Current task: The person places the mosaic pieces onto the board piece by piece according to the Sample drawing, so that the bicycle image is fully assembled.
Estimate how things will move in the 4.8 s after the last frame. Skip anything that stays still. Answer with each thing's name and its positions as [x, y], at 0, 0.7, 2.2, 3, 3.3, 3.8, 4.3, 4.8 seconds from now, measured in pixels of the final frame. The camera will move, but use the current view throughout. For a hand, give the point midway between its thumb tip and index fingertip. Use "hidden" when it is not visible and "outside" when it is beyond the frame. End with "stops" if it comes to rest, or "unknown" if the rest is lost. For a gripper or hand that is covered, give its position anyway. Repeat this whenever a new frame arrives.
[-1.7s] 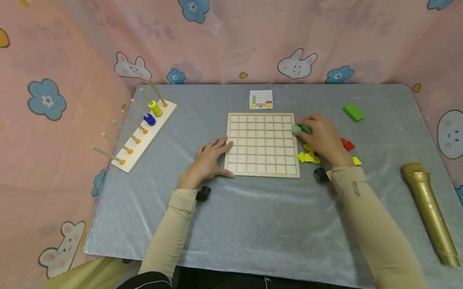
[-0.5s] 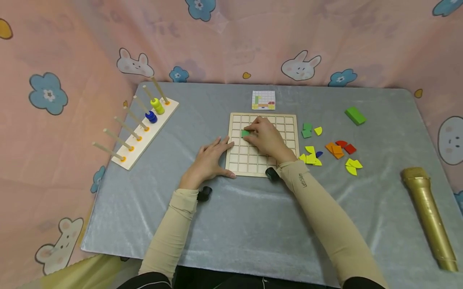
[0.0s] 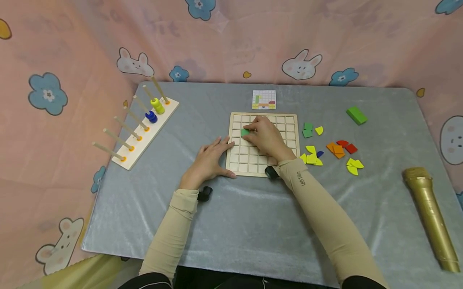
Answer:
green square tile: [307, 133] [307, 133] [307, 132] [263, 130] [252, 133] [245, 140] stops
right hand: [249, 133] [261, 131] [309, 133] [266, 132] [256, 135] [248, 141] [249, 141] [269, 134]

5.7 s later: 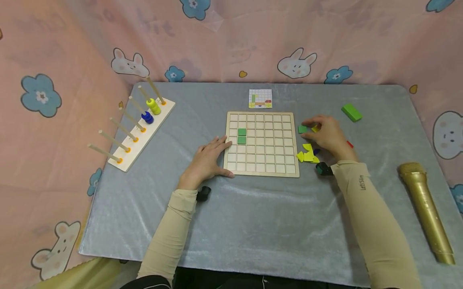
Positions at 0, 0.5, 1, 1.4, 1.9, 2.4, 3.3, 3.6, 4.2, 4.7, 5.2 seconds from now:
green square tile: [302, 129] [302, 131] [296, 130] [263, 137] [242, 147] stops
yellow quarter-circle tile: [315, 129] [315, 129] [315, 129] [315, 129] [315, 129] [315, 129] [315, 129] [316, 129] [316, 129] [300, 122] [265, 126]
right hand: [307, 130] [308, 130] [299, 131] [269, 136] [248, 146] [246, 147] [282, 127] [307, 122] [322, 128] [305, 122] [271, 123]

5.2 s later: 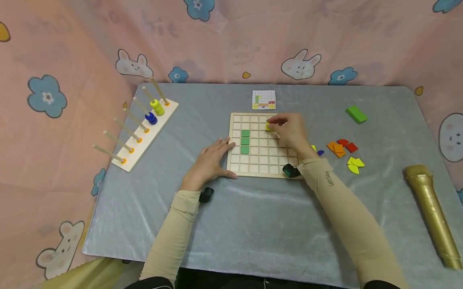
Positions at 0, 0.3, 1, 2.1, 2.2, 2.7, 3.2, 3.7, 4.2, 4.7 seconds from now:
yellow quarter-circle tile: [268, 127] [255, 133] stops
yellow quarter-circle tile: [313, 148] [313, 148] [313, 148] [313, 148] [313, 148] [310, 147] [293, 136] [264, 145] [244, 152] [236, 157]
right hand: [274, 124] [261, 129] [259, 132] [302, 134] [309, 137] [317, 149] [298, 136] [268, 145] [249, 152] [241, 157]

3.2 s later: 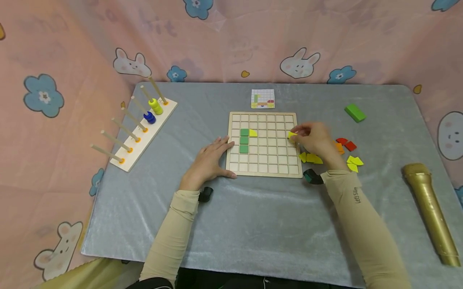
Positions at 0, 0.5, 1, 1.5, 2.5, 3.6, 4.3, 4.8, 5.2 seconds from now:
yellow quarter-circle tile: [292, 135] [263, 144] [243, 151] [235, 157] stops
yellow quarter-circle tile: [303, 157] [303, 157] [303, 157] [303, 157] [303, 157] [304, 155] [299, 149] [273, 149] [255, 152]
right hand: [297, 135] [267, 144] [248, 152] [240, 156] [256, 155] [306, 153] [303, 151] [276, 150] [260, 153]

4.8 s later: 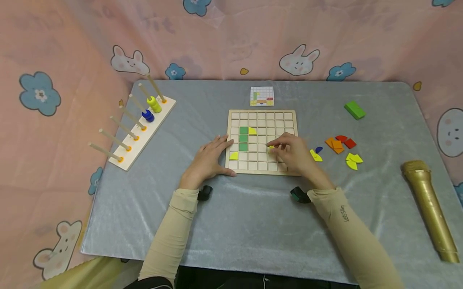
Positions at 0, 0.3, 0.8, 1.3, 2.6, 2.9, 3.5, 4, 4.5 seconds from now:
yellow quarter-circle tile: [272, 147] [255, 151] [243, 155] stops
yellow quarter-circle tile: [311, 162] [311, 162] [311, 162] [311, 162] [311, 162] [311, 162] [311, 160] [294, 154] [259, 159]
right hand: [275, 148] [259, 151] [248, 154] [247, 155] [301, 147] [315, 152] [314, 161] [294, 157] [264, 160]

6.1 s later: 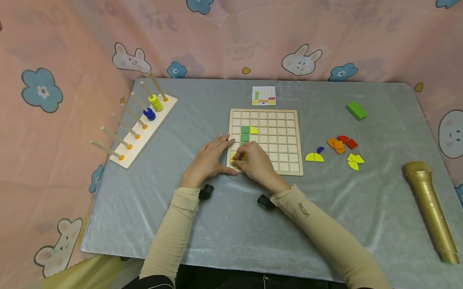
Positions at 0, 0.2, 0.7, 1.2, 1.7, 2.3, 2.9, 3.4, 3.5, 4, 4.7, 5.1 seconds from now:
yellow quarter-circle tile: [310, 157] [310, 157] [310, 157] [310, 157] [310, 157] [302, 147] [252, 160] [244, 164] stops
right hand: [240, 163] [240, 163] [254, 155] [300, 147] [312, 156] [301, 149] [259, 158] [252, 161] [251, 162] [250, 161] [284, 151] [320, 142]

